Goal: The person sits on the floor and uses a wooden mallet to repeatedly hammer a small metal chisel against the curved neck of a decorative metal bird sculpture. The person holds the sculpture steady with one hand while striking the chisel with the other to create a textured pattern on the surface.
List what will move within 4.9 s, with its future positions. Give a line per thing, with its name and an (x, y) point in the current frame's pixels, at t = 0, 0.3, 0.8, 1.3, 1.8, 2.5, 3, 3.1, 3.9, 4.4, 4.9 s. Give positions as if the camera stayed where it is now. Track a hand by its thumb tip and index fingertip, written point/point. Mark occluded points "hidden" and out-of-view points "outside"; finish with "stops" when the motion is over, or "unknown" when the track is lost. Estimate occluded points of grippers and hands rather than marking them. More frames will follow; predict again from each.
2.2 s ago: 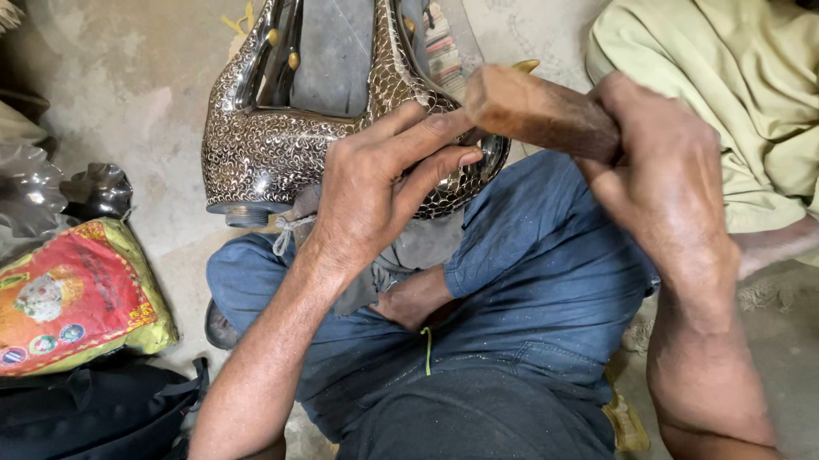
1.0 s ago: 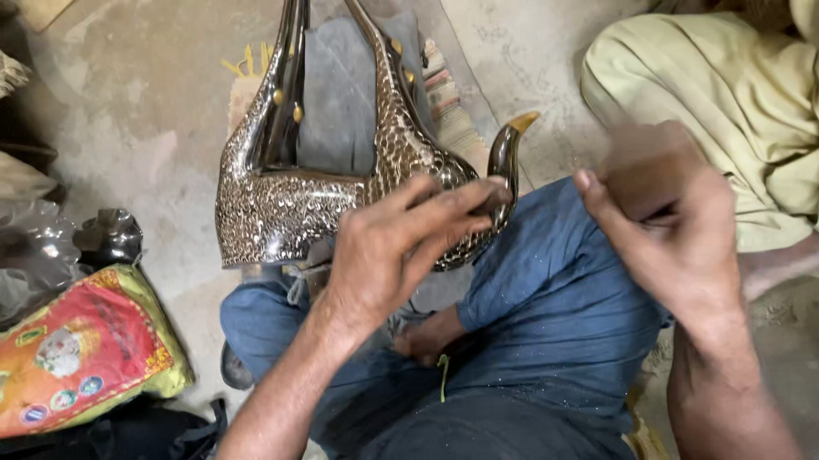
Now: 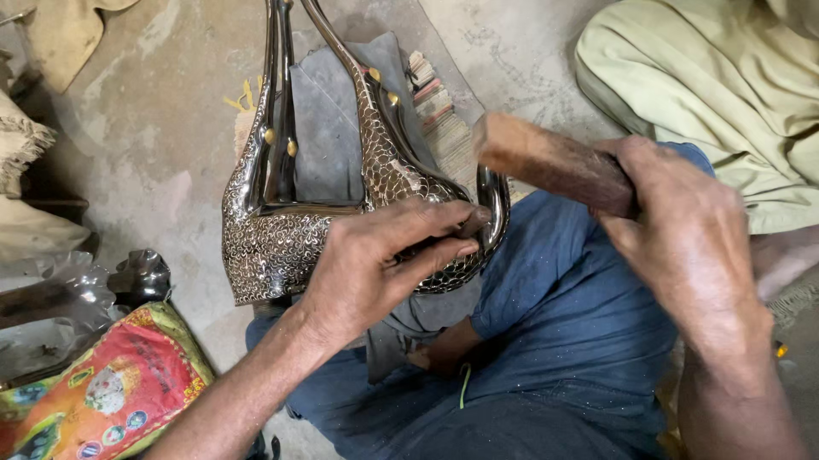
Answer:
wooden mallet: (563, 166) (697, 116) (723, 145) (633, 174) (612, 196) (571, 207) (536, 189) (542, 159) (659, 153) (614, 195) (594, 184)
small metal chisel: (473, 221) (474, 218) (476, 216) (478, 216) (482, 216) (474, 215) (462, 191) (464, 192) (501, 186) stops
left hand: (466, 253)/(471, 212) (463, 252)/(467, 206) (467, 250)/(471, 203) (468, 250)/(472, 204) (470, 252)/(474, 202) (473, 246)/(480, 198) (466, 229)/(454, 185) (471, 229)/(464, 183) (490, 226)/(504, 179) (486, 224)/(496, 180) (484, 223)/(495, 182)
right hand: (604, 184)/(611, 147) (599, 187)/(608, 173) (615, 183)/(624, 180) (611, 215)/(613, 174) (608, 220)/(618, 218) (599, 232)/(617, 196) (586, 202)/(577, 164) (608, 167)/(599, 140) (611, 187)/(644, 169) (614, 214)/(627, 191) (616, 204)/(631, 185)

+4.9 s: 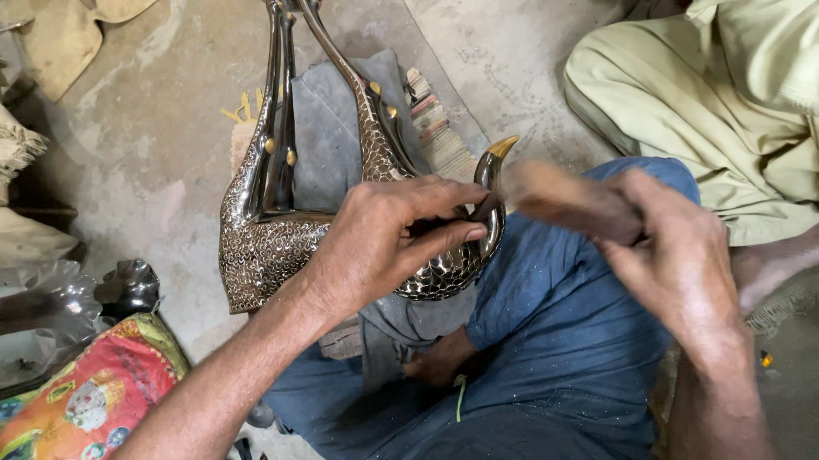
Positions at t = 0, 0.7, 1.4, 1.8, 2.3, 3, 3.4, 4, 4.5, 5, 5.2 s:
wooden mallet: (576, 204) (568, 213) (707, 189) (563, 209) (596, 198) (615, 180) (521, 203) (656, 70) (600, 81) (532, 155) (531, 156)
small metal chisel: (485, 206) (485, 212) (490, 209) (483, 213) (492, 209) (493, 211) (443, 209) (443, 209) (444, 206) (448, 212) (448, 212)
left hand: (475, 240)/(485, 201) (480, 242)/(489, 202) (477, 243)/(489, 202) (477, 242)/(487, 203) (478, 241)/(488, 202) (473, 244)/(485, 203) (455, 228)/(440, 193) (455, 234)/(431, 199) (455, 231)/(431, 197) (456, 235)/(435, 201) (457, 237)/(440, 207)
right hand: (597, 223)/(610, 206) (604, 241)/(611, 211) (614, 200)/(627, 201) (583, 235)/(601, 203) (593, 230)/(598, 214) (580, 230)/(605, 212) (574, 223)/(567, 189) (582, 121)/(603, 96) (596, 147)/(615, 103) (590, 160)/(597, 126) (588, 169)/(599, 136)

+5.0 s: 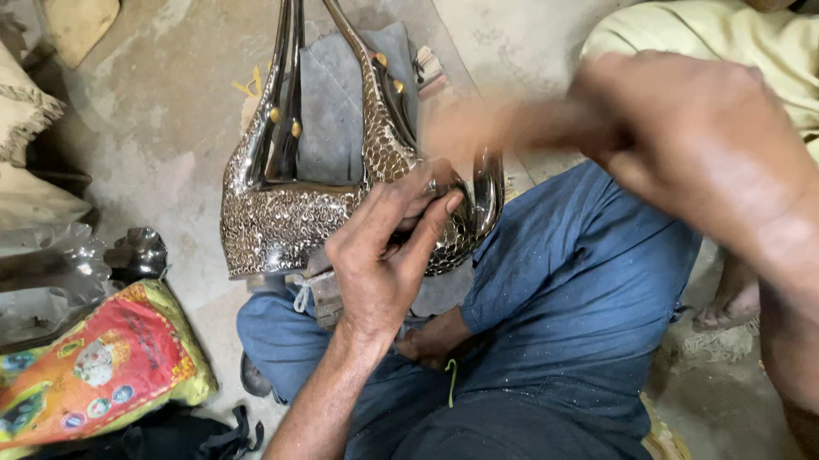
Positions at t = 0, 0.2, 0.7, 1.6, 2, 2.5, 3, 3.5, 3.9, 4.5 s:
wooden mallet: (531, 125) (531, 127) (548, 131) (599, 102) (527, 161) (526, 160) (531, 151) (555, 121) (530, 156) (644, 89)
small metal chisel: (440, 179) (441, 180) (464, 189) (476, 188) hidden hidden hidden (473, 182) (466, 195) (485, 180)
left hand: (449, 204)/(427, 167) (450, 206)/(433, 174) (471, 211)/(458, 181) (477, 216)/(464, 181) (475, 212)/(459, 191) (474, 211)/(460, 186) (473, 210)/(461, 185) (474, 209)/(460, 182) (473, 214)/(464, 183) (484, 209)/(480, 167)
right hand: (591, 132)/(600, 95) (589, 142)/(602, 107) (589, 136)/(602, 107) (567, 141)/(587, 109) (588, 159)/(591, 129) (591, 165)/(590, 130) (585, 162)/(584, 121) (574, 158)/(584, 125) (586, 169)/(591, 133) (590, 113)/(611, 94)

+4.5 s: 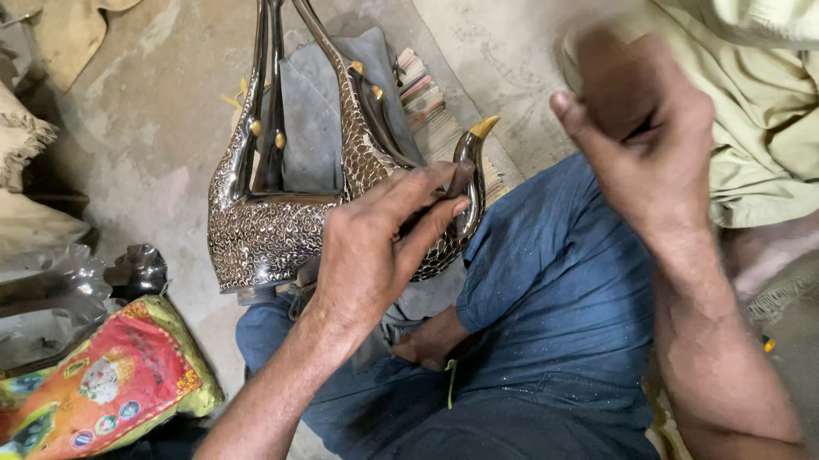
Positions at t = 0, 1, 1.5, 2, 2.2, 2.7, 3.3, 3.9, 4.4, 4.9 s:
wooden mallet: (612, 79) (545, 120) (588, 92) (579, 101) (575, 101) (516, 90) (511, 95) (490, 138) (502, 157) (498, 170)
small metal chisel: (458, 180) (459, 174) (460, 171) (462, 171) (463, 172) (226, 171) (115, 213) (420, 240) (444, 222) (436, 226)
patterned metal animal sculpture: (340, 203) (340, 203) (340, 203) (340, 203) (340, 203) (340, 203) (307, 201) (320, 203) stops
left hand: (460, 210)/(452, 168) (457, 205)/(446, 170) (459, 202)/(452, 160) (461, 205)/(452, 163) (462, 204)/(453, 163) (231, 177)/(209, 157) (120, 211)/(93, 201) (418, 247)/(406, 228) (446, 240)/(438, 213) (443, 240)/(431, 220)
right hand: (561, 106)/(580, 86) (545, 155)/(555, 129) (548, 160)/(561, 112) (552, 164)/(566, 138) (549, 170)/(563, 129) (487, 154)/(519, 84) (459, 151)/(466, 138) (500, 175)/(517, 123) (522, 177)/(532, 131) (537, 170)/(540, 145)

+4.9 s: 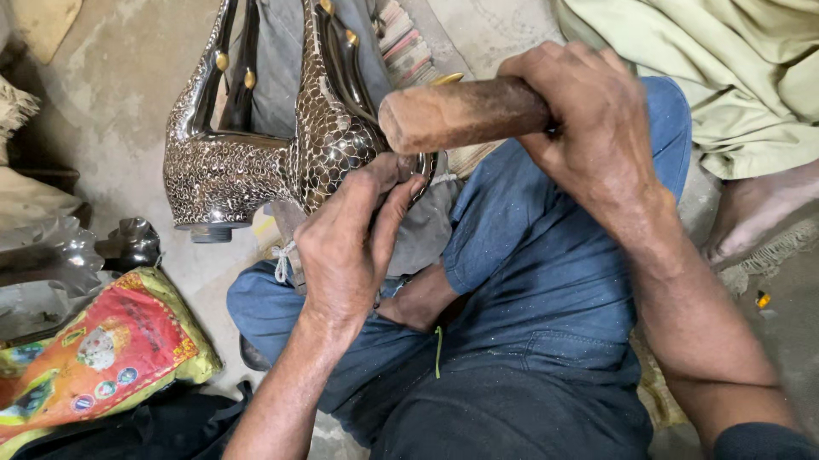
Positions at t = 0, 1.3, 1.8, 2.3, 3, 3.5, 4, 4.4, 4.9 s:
wooden mallet: (471, 112) (574, 65) (542, 90) (471, 140) (472, 142) (540, 91) (466, 144) (465, 143) (578, 79)
right hand: (513, 113)/(514, 81) (517, 128)/(536, 77) (515, 139)/(537, 83) (524, 149)/(531, 99) (513, 145)/(524, 104) (511, 143)/(528, 91) (515, 149)/(534, 104) (511, 148)/(528, 104) (514, 112)/(550, 78)

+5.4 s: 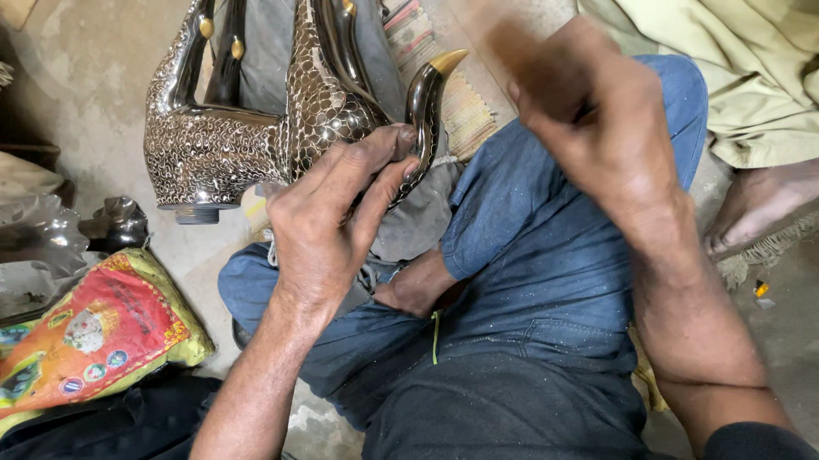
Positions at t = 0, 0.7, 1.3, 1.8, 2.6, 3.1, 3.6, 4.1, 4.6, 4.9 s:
wooden mallet: (535, 64) (579, 55) (476, 127) (469, 130) (581, 57) (485, 112) (474, 133) (524, 87) (472, 135) (537, 92)
left hand: (406, 170)/(392, 137) (405, 173)/(392, 133) (402, 171)/(387, 141) (396, 179)/(380, 154) (396, 174)/(381, 147) (395, 174)/(378, 153) (394, 177)/(382, 147) stops
right hand: (514, 104)/(540, 51) (530, 92)/(553, 46) (544, 113)/(543, 77) (521, 120)/(531, 82) (507, 92)/(533, 70) (531, 99)/(543, 81) (524, 120)/(534, 81) (522, 127)/(532, 84) (527, 114)/(533, 89) (535, 125)/(540, 85)

